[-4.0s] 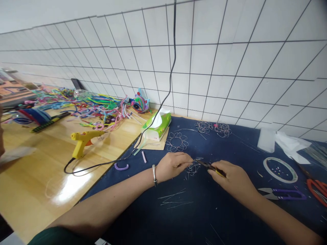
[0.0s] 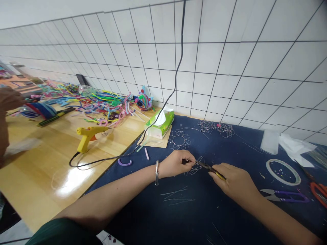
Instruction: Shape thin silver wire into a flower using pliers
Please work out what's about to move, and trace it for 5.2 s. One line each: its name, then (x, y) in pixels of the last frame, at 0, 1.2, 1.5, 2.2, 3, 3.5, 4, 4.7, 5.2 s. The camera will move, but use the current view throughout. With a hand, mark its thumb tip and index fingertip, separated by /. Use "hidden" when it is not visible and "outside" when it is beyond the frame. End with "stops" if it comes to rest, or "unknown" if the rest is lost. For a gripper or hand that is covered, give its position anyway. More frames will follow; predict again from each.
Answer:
silver wire flower frame: (196, 167) (193, 175) (193, 177) (196, 164) (195, 164) (193, 160) (194, 158) (196, 162) (193, 174)
left hand: (191, 163)/(195, 166) (194, 170)/(195, 171) (193, 172)/(194, 173) (191, 163)/(195, 166) (194, 162)/(196, 163) (193, 165)/(196, 165) (192, 163)/(196, 163) (192, 164)/(196, 166) (190, 169)/(193, 173)
right hand: (213, 174)/(213, 172) (214, 174)/(211, 169) (214, 176)/(211, 172) (213, 176)/(215, 183) (212, 175)/(215, 182) (212, 175)/(215, 183) (211, 174)/(211, 176) (215, 173)/(213, 168) (216, 175)/(213, 171)

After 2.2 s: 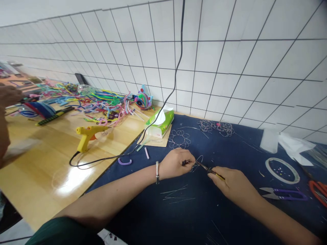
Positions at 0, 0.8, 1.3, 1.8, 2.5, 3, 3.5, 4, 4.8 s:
silver wire flower frame: (196, 163) (195, 163) (193, 159) (193, 157) (196, 161) (193, 172) (192, 171) (194, 167) (193, 170)
right hand: (213, 175)/(215, 181) (212, 173)/(215, 181) (212, 174)/(214, 182) (211, 173)/(211, 175) (215, 172)/(213, 167) (216, 174)/(212, 169) (213, 174)/(213, 172) (214, 175)/(214, 174) (214, 176)/(215, 175)

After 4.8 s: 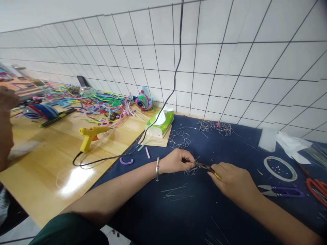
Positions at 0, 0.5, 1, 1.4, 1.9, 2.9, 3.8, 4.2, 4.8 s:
silver wire flower frame: (192, 168) (192, 168) (195, 163) stops
right hand: (213, 173)/(214, 173) (212, 174)/(214, 175) (214, 174)/(216, 177) (212, 174)/(220, 184) (215, 173)/(218, 178) (218, 173)/(220, 175) stops

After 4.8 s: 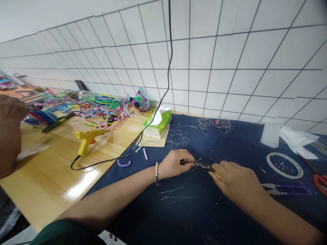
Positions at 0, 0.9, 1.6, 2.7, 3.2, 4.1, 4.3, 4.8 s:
yellow-handled pliers: (210, 168) (210, 168) (211, 167) (196, 148) (198, 153) stops
silver wire flower frame: (193, 164) (192, 165) (191, 165) (178, 151) (176, 159) (178, 156) (178, 158) (180, 161)
left hand: (193, 164)/(195, 164) (192, 162)/(194, 162) (191, 161)/(194, 162) (179, 143)/(180, 143) (179, 152)/(181, 151) (182, 150)/(182, 149) (183, 150)/(182, 150) (184, 153)/(183, 151)
right hand: (214, 172)/(217, 174) (216, 171)/(218, 174) (214, 172)/(216, 173) (198, 151)/(198, 151) (200, 156)/(198, 155) (199, 158)/(201, 154) stops

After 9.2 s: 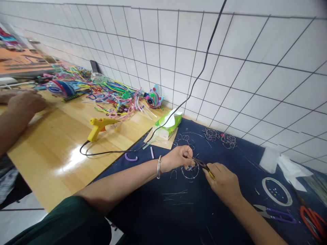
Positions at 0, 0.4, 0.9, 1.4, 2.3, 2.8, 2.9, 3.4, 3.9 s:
silver wire flower frame: (190, 169) (189, 170) (185, 173) (186, 171) (190, 169) (192, 168) stops
left hand: (196, 164)/(192, 158) (195, 164)/(194, 162) (192, 170)/(192, 166) (193, 167)/(193, 162) (195, 162)/(191, 158) (194, 161)/(193, 160) (194, 160)/(193, 160) stops

